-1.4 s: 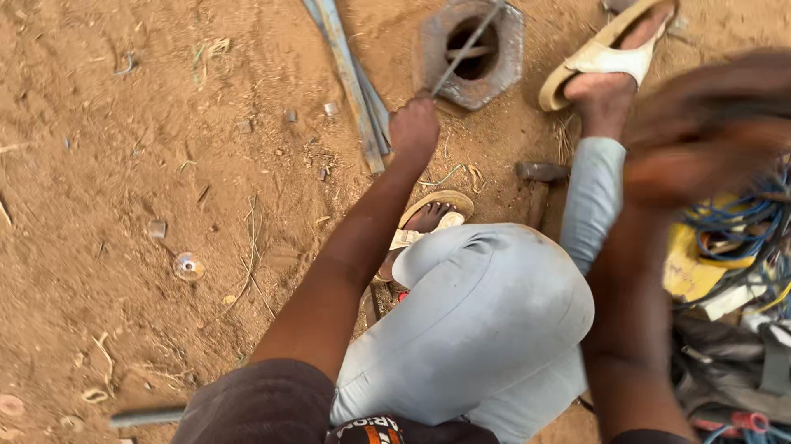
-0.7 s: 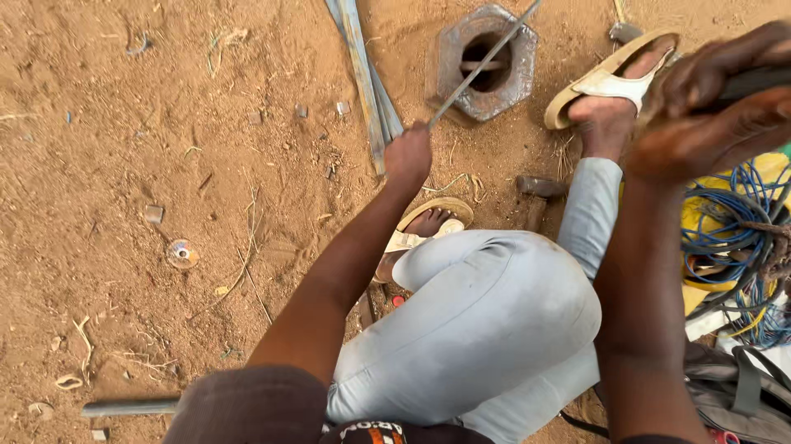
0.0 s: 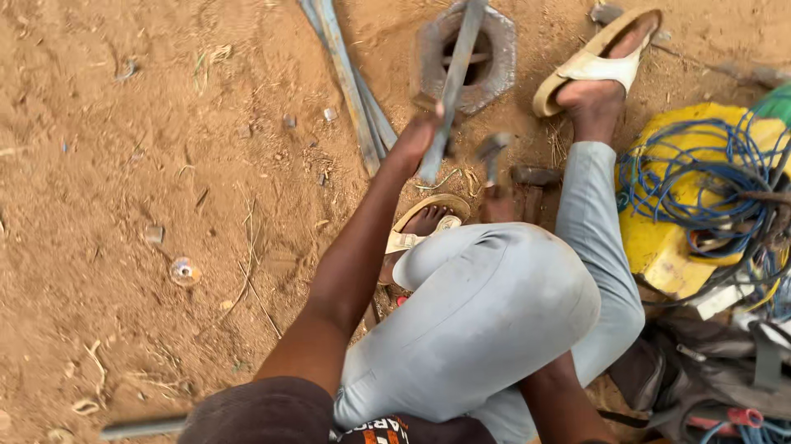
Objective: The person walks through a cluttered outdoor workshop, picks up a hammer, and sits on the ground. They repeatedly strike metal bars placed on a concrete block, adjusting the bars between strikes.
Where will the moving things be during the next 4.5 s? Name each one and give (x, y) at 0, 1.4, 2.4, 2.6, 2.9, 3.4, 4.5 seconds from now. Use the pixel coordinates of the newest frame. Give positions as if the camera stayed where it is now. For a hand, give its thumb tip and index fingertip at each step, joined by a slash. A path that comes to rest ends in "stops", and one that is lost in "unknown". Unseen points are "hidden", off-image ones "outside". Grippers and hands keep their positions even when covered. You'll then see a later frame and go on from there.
metal-handled hammer: (492, 164) (664, 71) (533, 58) (525, 97) (496, 120) (496, 125) (497, 126)
flat grey steel bar: (455, 80) (443, 87) (440, 108) (448, 95) (465, 86) (499, 19) (487, 25)
left hand: (444, 109)/(454, 125) (400, 168)/(393, 168) (400, 173)/(390, 175) (411, 178)/(403, 182) (447, 123)/(458, 147) (494, 3)/(519, 25) outside/(519, 17)
right hand: (494, 183)/(491, 193) (578, 131)/(558, 139) (520, 85)/(520, 101) (514, 121)/(514, 127) (486, 148)/(489, 158) stops

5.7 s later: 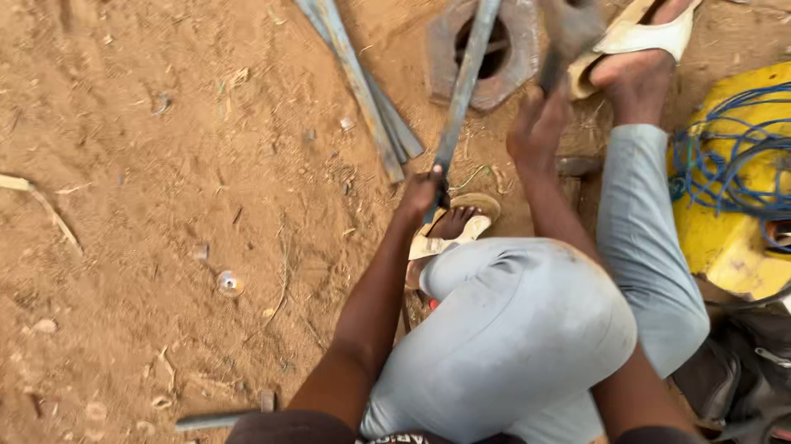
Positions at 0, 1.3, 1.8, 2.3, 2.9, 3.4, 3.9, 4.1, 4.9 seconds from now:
metal-handled hammer: (556, 55) hidden outside outside (482, 17) (520, 85) (521, 84) (523, 86) (524, 178)
flat grey steel bar: (462, 99) (446, 83) (442, 94) (423, 108) (427, 107) (480, 23) (461, 6) (465, 5) (476, 83)
left hand: (436, 158)/(443, 183) (427, 173)/(424, 174) (419, 169)/(414, 173) (407, 159)/(416, 184) (410, 150)/(416, 169) (468, 1)/(485, 26) outside outside (411, 47)/(414, 5)
right hand: (526, 92)/(536, 77) outside (516, 6)/(520, 33) outside/(503, 16) (489, 43)/(493, 38) (517, 114)/(524, 123) (513, 116)/(516, 128) (515, 113)/(517, 125) (527, 201)/(525, 215)

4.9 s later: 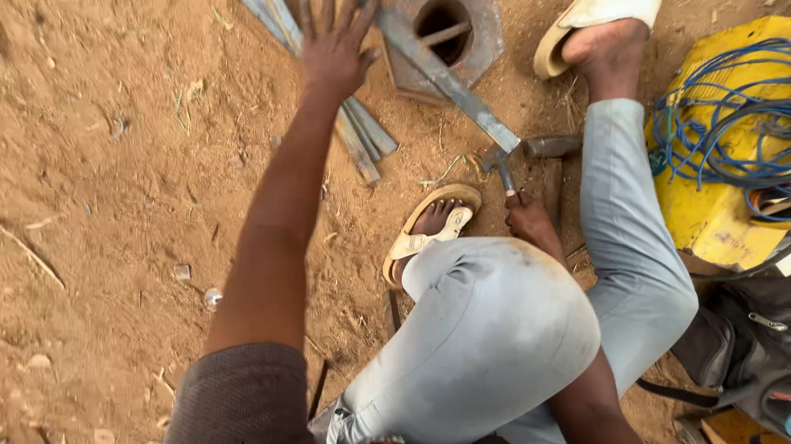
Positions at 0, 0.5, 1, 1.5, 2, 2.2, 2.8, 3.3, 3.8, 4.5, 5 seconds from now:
metal-handled hammer: (504, 173) (495, 162) (490, 162) (492, 163) (552, 62) (492, 21) (480, 3) (513, 24) (492, 91) (496, 90) (508, 17)
flat grey steel bar: (445, 80) (414, 52) (421, 9) (436, 48) (431, 61) (426, 53) (427, 77) (426, 79) (459, 7) (439, 88) (418, 100)
left hand: (373, 48)/(371, 4) (414, 67)/(425, 74) outside/(429, 5) (424, 48)/(450, 54) (428, 93)/(436, 115) (427, 94)/(432, 111) (406, 164)/(409, 185) (411, 125)/(419, 132) outside/(468, 2) (410, 130)/(428, 160) (404, 182)/(408, 198)
right hand: (509, 196)/(508, 210) (497, 185)/(499, 198) (492, 184)/(496, 194) (491, 185)/(493, 197) (511, 99)/(518, 87) (492, 67)/(491, 61) (470, 53)/(474, 56) (504, 56)/(508, 70) (485, 123)/(490, 133) (487, 121)/(488, 134) (518, 45)/(524, 29)

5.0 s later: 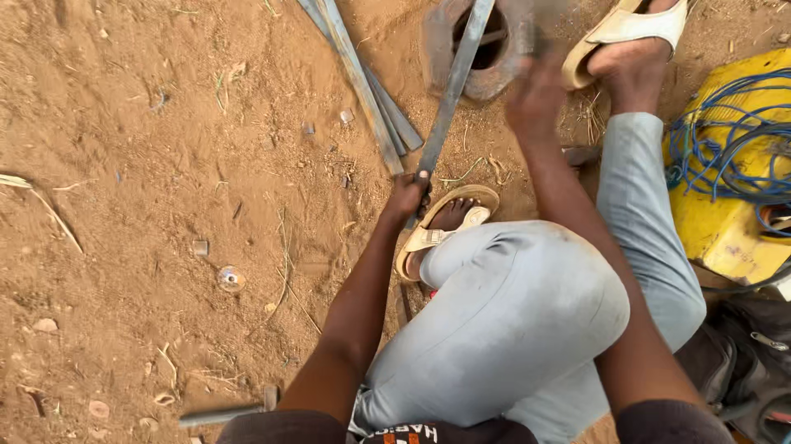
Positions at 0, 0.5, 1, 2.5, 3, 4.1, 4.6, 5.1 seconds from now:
metal-handled hammer: (546, 31) (514, 29) (519, 83) (545, 12) (521, 87) (517, 168) (516, 169) (572, 116)
flat grey steel bar: (447, 105) (446, 107) (482, 47) (466, 78) (453, 95) (301, 180) stops
rust-streaked flat steel bar: (362, 84) (362, 84) (362, 84) (362, 84) (362, 84) (359, 91) (334, 131) (436, 162)
left hand: (426, 182)/(428, 198) (423, 178)/(424, 193) (470, 57)/(490, 73) (450, 131)/(451, 147) (440, 137)/(437, 144) (377, 97)/(356, 103) (342, 150)/(341, 146) (407, 205)/(411, 218)
right hand: (553, 57)/(558, 44) (516, 35)/(517, 37) (513, 118)/(520, 123) (538, 46)/(528, 59) (512, 121)/(506, 128) (508, 185)/(513, 194) (510, 185)/(511, 194) (541, 163)/(534, 175)

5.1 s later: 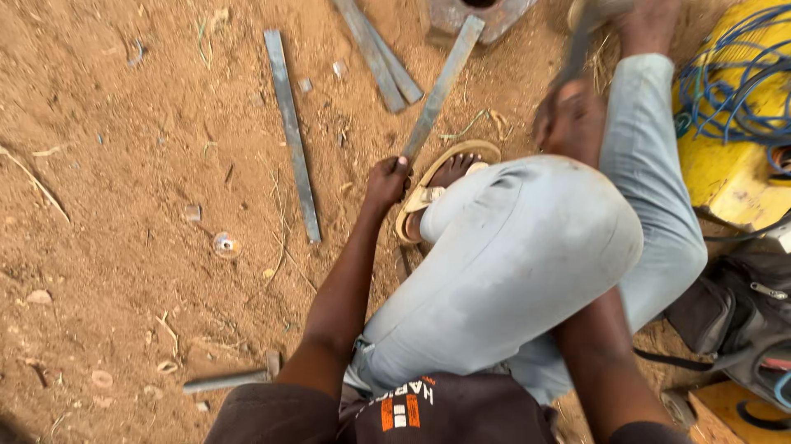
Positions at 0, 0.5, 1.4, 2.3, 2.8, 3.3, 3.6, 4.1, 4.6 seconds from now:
metal-handled hammer: (578, 49) (497, 29) (556, 3) (506, 4) (484, 5) (475, 14) (471, 20) (485, 25) (508, 54)
rust-streaked flat steel bar: (435, 105) (429, 102) (394, 123) (408, 107) (411, 102) (410, 97) (410, 93) (410, 94) outside
left hand: (404, 158)/(408, 173) (400, 156)/(404, 172) (377, 155)/(375, 159) (388, 148)/(391, 171) (388, 143)/(391, 167) (388, 148)/(392, 168) (387, 147)/(391, 168) (387, 145)/(386, 159) outside
right hand: (545, 102)/(536, 118) (504, 44)/(501, 67) (524, 21)/(515, 28) outside/(529, 21) (489, 23)/(485, 43) (496, 15)/(492, 18) (475, 46)/(476, 56) (488, 66)/(485, 76) (508, 82)/(506, 97)

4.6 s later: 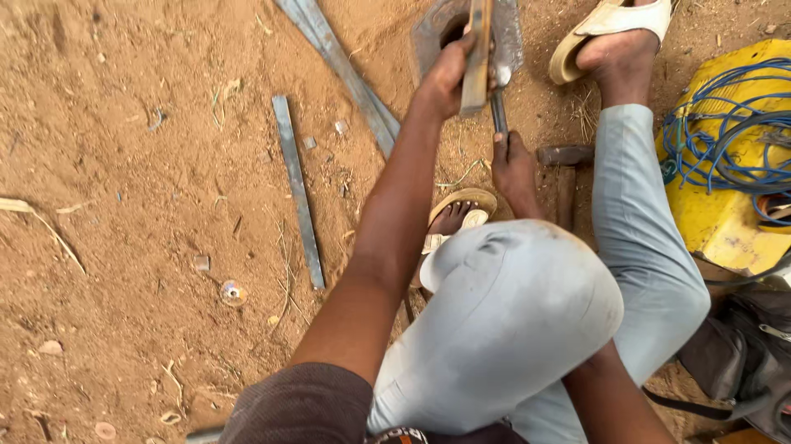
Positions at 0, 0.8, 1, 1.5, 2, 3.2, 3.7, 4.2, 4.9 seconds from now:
metal-handled hammer: (498, 109) (500, 116) (501, 111) (643, 48) (643, 17) (506, 18) (520, 164) stops
rust-streaked flat steel bar: (477, 49) (472, 54) (458, 73) (455, 73) (450, 79) (446, 98) (469, 73) (460, 82) (498, 38)
left hand: (469, 36)/(491, 55) (479, 32)/(490, 53) (456, 92)/(467, 110) (450, 97)/(452, 112) (445, 117)/(451, 135) (423, 163)/(426, 188) (457, 74)/(452, 73) (417, 20)/outside (491, 7)/(510, 31)
right hand: (500, 134)/(500, 147) (499, 138)/(495, 146) (501, 138)/(495, 147) (565, 91)/(563, 58) (611, 57)/(599, 32) (494, 41)/(506, 47) (517, 186)/(519, 204) (528, 185)/(526, 196) (521, 183)/(523, 197)

